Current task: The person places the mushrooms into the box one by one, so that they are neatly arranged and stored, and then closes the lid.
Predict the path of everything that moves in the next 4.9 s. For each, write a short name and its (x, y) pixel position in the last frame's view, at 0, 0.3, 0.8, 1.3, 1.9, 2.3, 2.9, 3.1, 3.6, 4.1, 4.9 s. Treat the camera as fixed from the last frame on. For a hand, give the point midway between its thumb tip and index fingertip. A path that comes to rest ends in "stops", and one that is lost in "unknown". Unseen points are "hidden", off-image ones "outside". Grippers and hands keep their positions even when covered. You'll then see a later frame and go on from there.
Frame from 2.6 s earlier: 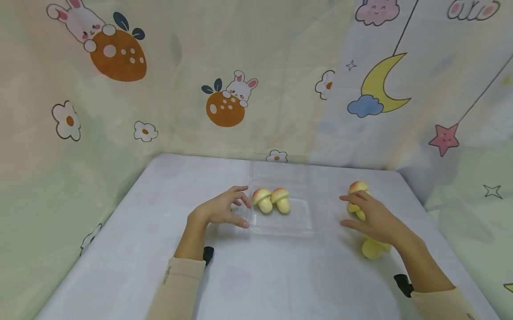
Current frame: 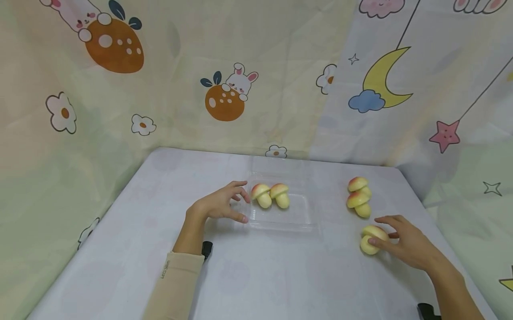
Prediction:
yellow toy mushroom with red-tipped cap: (373, 239) (372, 239) (371, 237) (374, 233) (371, 224) (368, 219) (361, 213) (358, 210) (351, 200) (336, 193) (323, 191)
right hand: (376, 232) (374, 234) (373, 231) (374, 230) (373, 223) (369, 219) (359, 212) (357, 208) (351, 198) (336, 191) (324, 189)

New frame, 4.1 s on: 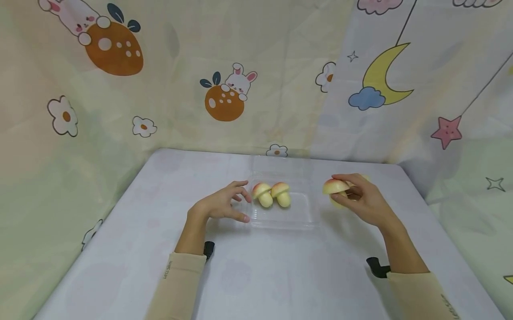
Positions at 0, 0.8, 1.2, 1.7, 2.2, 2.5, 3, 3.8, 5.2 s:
yellow toy mushroom with red-tipped cap: (337, 191) (324, 190) (318, 189) (312, 190) (308, 189) (307, 190) (304, 192) (300, 193) (300, 194)
right hand: (336, 189) (324, 187) (318, 186) (312, 188) (308, 188) (307, 189) (305, 191) (302, 193) (299, 191)

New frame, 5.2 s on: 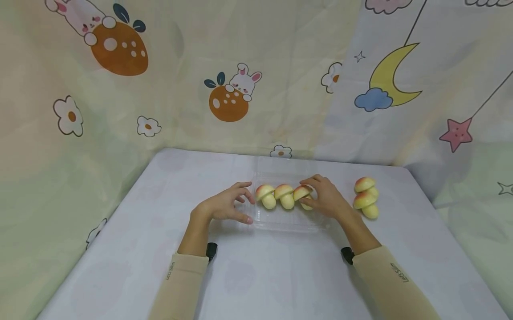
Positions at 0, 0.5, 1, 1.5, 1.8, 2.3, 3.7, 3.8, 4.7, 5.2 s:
right hand: (303, 193) (307, 191) (310, 190) (318, 192) (324, 193) (334, 195) (359, 200) (360, 200) (364, 203) (365, 204)

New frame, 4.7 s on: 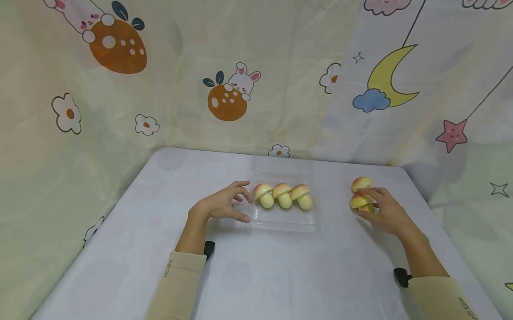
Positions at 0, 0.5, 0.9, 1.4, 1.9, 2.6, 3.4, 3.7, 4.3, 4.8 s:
yellow toy mushroom with red-tipped cap: (362, 204) (359, 205) (357, 205) (355, 202) (351, 196) (342, 191) (328, 185) (320, 185) (303, 187) (297, 191)
right hand: (361, 203) (362, 203) (360, 203) (359, 200) (355, 196) (346, 191) (332, 185) (324, 185) (307, 186) (300, 191)

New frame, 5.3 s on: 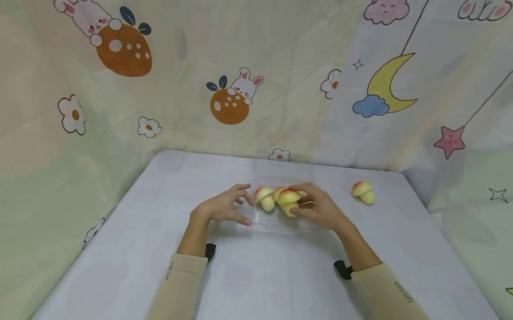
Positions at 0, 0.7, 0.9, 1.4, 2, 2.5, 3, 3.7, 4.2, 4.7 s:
yellow toy mushroom with red-tipped cap: (289, 201) (282, 210) (281, 213) stops
right hand: (292, 201) (285, 211) (282, 213) (282, 213) (281, 214) (281, 213) (286, 210) (299, 200) (311, 195) (321, 193)

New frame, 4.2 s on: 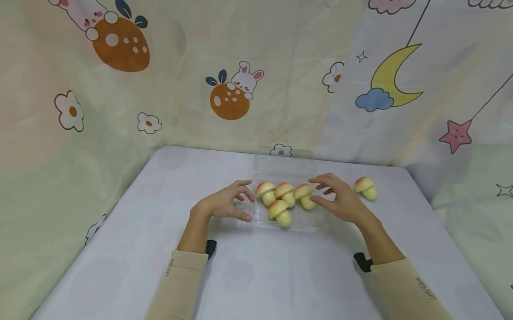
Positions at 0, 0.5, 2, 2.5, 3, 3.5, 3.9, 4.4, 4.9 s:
right hand: (312, 192) (322, 190) (344, 188) (352, 186) (360, 184) (365, 187) (366, 188) (368, 190) (364, 191)

